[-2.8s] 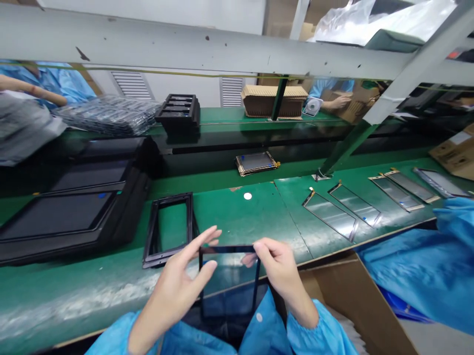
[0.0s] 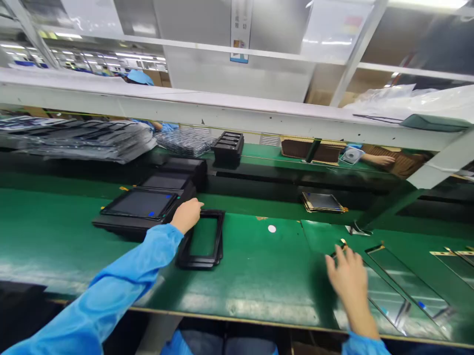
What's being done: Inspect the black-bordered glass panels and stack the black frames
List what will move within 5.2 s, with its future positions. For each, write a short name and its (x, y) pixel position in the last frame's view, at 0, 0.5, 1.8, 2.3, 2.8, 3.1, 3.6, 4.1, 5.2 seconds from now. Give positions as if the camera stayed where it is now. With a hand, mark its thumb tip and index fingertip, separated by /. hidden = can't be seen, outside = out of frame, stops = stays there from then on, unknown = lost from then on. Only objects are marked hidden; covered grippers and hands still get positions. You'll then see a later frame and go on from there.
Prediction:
black-bordered glass panel: (368, 289) (336, 304) (268, 310) (264, 295) (264, 292) (264, 293) (265, 302) (266, 308) (258, 296)
black plastic frame: (203, 238) (200, 235) (253, 274) (264, 304) (265, 306) (265, 306) (264, 318) (261, 324) (254, 305)
left hand: (212, 208)/(211, 204) (205, 209)/(203, 203) (239, 262)/(246, 248) (246, 268)/(247, 250) (247, 267)/(248, 249) (247, 266)/(248, 249) (246, 276)/(249, 262) (244, 280)/(248, 265) (234, 267)/(230, 256)
right hand: (322, 254)/(322, 250) (329, 333)/(325, 309) (282, 298)/(290, 275) (281, 298)/(292, 278) (280, 297)/(291, 277) (280, 296)/(291, 278) (297, 282)/(293, 265) (292, 280)/(287, 277) (305, 286)/(296, 285)

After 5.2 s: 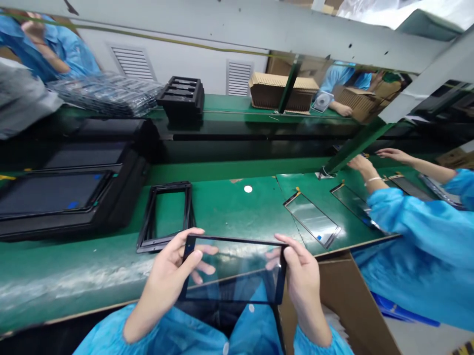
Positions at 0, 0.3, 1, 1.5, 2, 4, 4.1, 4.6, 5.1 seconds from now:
black-bordered glass panel: (233, 270) (231, 278) (227, 287) (230, 288) (234, 269) (44, 196) stops
black plastic frame: (233, 270) (231, 278) (227, 287) (230, 288) (234, 269) (44, 197) stops
black-bordered glass panel: (312, 219) (312, 219) (312, 219) (312, 219) (312, 219) (296, 230) (292, 239) (273, 271) (247, 284)
black plastic frame: (166, 216) (166, 216) (166, 216) (166, 216) (166, 216) hidden (163, 222) (216, 257) (227, 257)
left hand: (203, 246)/(199, 232) (223, 252)/(231, 241) (217, 252)/(225, 243) (216, 255)/(223, 237) (206, 250)/(203, 236) unknown
right hand: (282, 244)/(273, 242) (266, 254)/(263, 249) (263, 243)/(249, 244) (262, 243)/(247, 259) (282, 235)/(268, 227) (287, 248)/(289, 230) (289, 259)/(287, 239) (282, 261)/(292, 231) (255, 267)/(263, 235)

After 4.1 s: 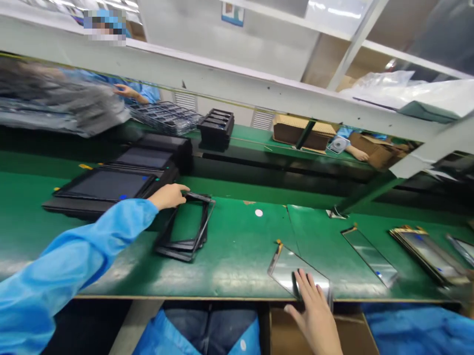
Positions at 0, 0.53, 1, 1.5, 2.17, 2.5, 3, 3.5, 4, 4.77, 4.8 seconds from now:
black-bordered glass panel: (298, 275) (276, 299) (251, 304) (251, 302) (248, 296) (248, 294) (245, 295) (246, 307) (238, 291) (239, 284) (238, 286)
black plastic frame: (186, 226) (231, 264) (240, 269) (244, 284) (248, 295) (248, 295) (244, 300) (240, 312) (235, 294) (235, 289) (234, 290)
left hand: (192, 198)/(191, 193) (218, 238)/(221, 217) (222, 253)/(228, 234) (226, 259)/(232, 238) (230, 262)/(234, 239) (230, 260)/(233, 238) (229, 266)/(232, 246) (223, 273)/(228, 255) (226, 266)/(228, 251) (216, 253)/(213, 231) (218, 255)/(218, 234)
right hand: (293, 298)/(293, 274) (287, 290)/(300, 263) (262, 287)/(272, 259) (262, 286)/(275, 259) (261, 284)/(276, 260) (260, 285)/(275, 260) (277, 273)/(282, 252) (277, 263)/(270, 263) (275, 271)/(264, 277) (281, 277)/(279, 270) (280, 278)/(278, 272)

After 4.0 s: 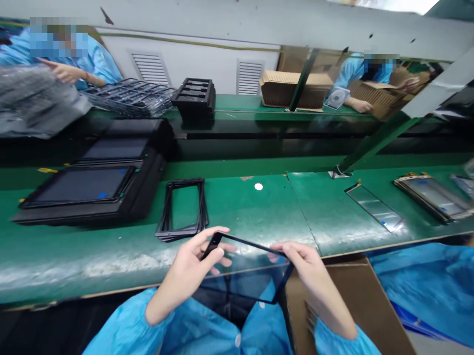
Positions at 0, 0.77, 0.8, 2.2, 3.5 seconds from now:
black-bordered glass panel: (243, 268) (242, 264) (241, 265) (249, 286) (250, 267)
black plastic frame: (243, 268) (242, 264) (241, 265) (249, 286) (250, 266)
left hand: (227, 246)/(228, 231) (213, 236)/(207, 214) (217, 238)/(213, 216) (238, 250)/(246, 243) (220, 245)/(221, 219)
right hand: (280, 242)/(270, 248) (286, 247)/(284, 239) (286, 248)/(283, 241) (289, 241)/(274, 250) (291, 242)/(291, 237)

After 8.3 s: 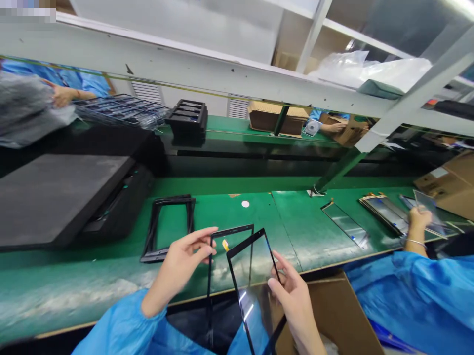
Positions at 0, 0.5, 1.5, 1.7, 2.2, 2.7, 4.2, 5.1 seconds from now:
black-bordered glass panel: (258, 296) (244, 296) (244, 297) (234, 290) (229, 285) (229, 281) (225, 286) (225, 294)
black plastic frame: (230, 281) (228, 278) (227, 277) (231, 283) (237, 287) (238, 285) (225, 293) (229, 304)
left hand: (215, 246)/(217, 231) (211, 256)/(213, 238) (209, 256)/(212, 242) (213, 259)/(214, 240) (212, 258)/(214, 238) (213, 257)/(213, 241) (201, 264)/(198, 251) (228, 276)/(236, 267)
right hand: (270, 276)/(273, 252) (260, 278)/(262, 254) (258, 277)/(261, 253) (257, 277)/(263, 254) (252, 279)/(260, 256) (253, 278)/(260, 255) (271, 261)/(263, 284) (258, 274)/(255, 270)

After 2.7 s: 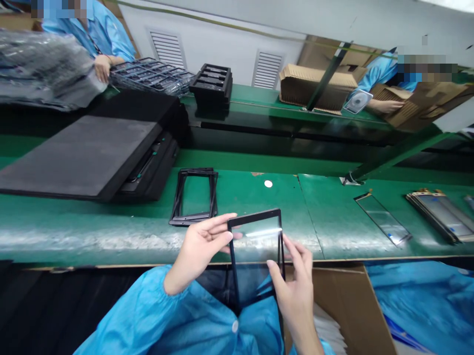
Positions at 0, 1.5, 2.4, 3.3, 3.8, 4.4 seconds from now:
black-bordered glass panel: (257, 259) (247, 265) (250, 275) (254, 277) (252, 266) (252, 276)
black plastic frame: (257, 259) (247, 265) (250, 275) (254, 277) (252, 266) (252, 276)
left hand: (236, 231)/(236, 215) (225, 235)/(221, 222) (251, 252)/(258, 244) (246, 248)/(250, 226) (232, 237)/(228, 229) (247, 247)/(253, 249)
right hand: (274, 257)/(283, 236) (298, 245)/(284, 264) (283, 256)/(278, 250) (285, 240)/(271, 251) (304, 244)/(289, 235) (283, 253)/(279, 251)

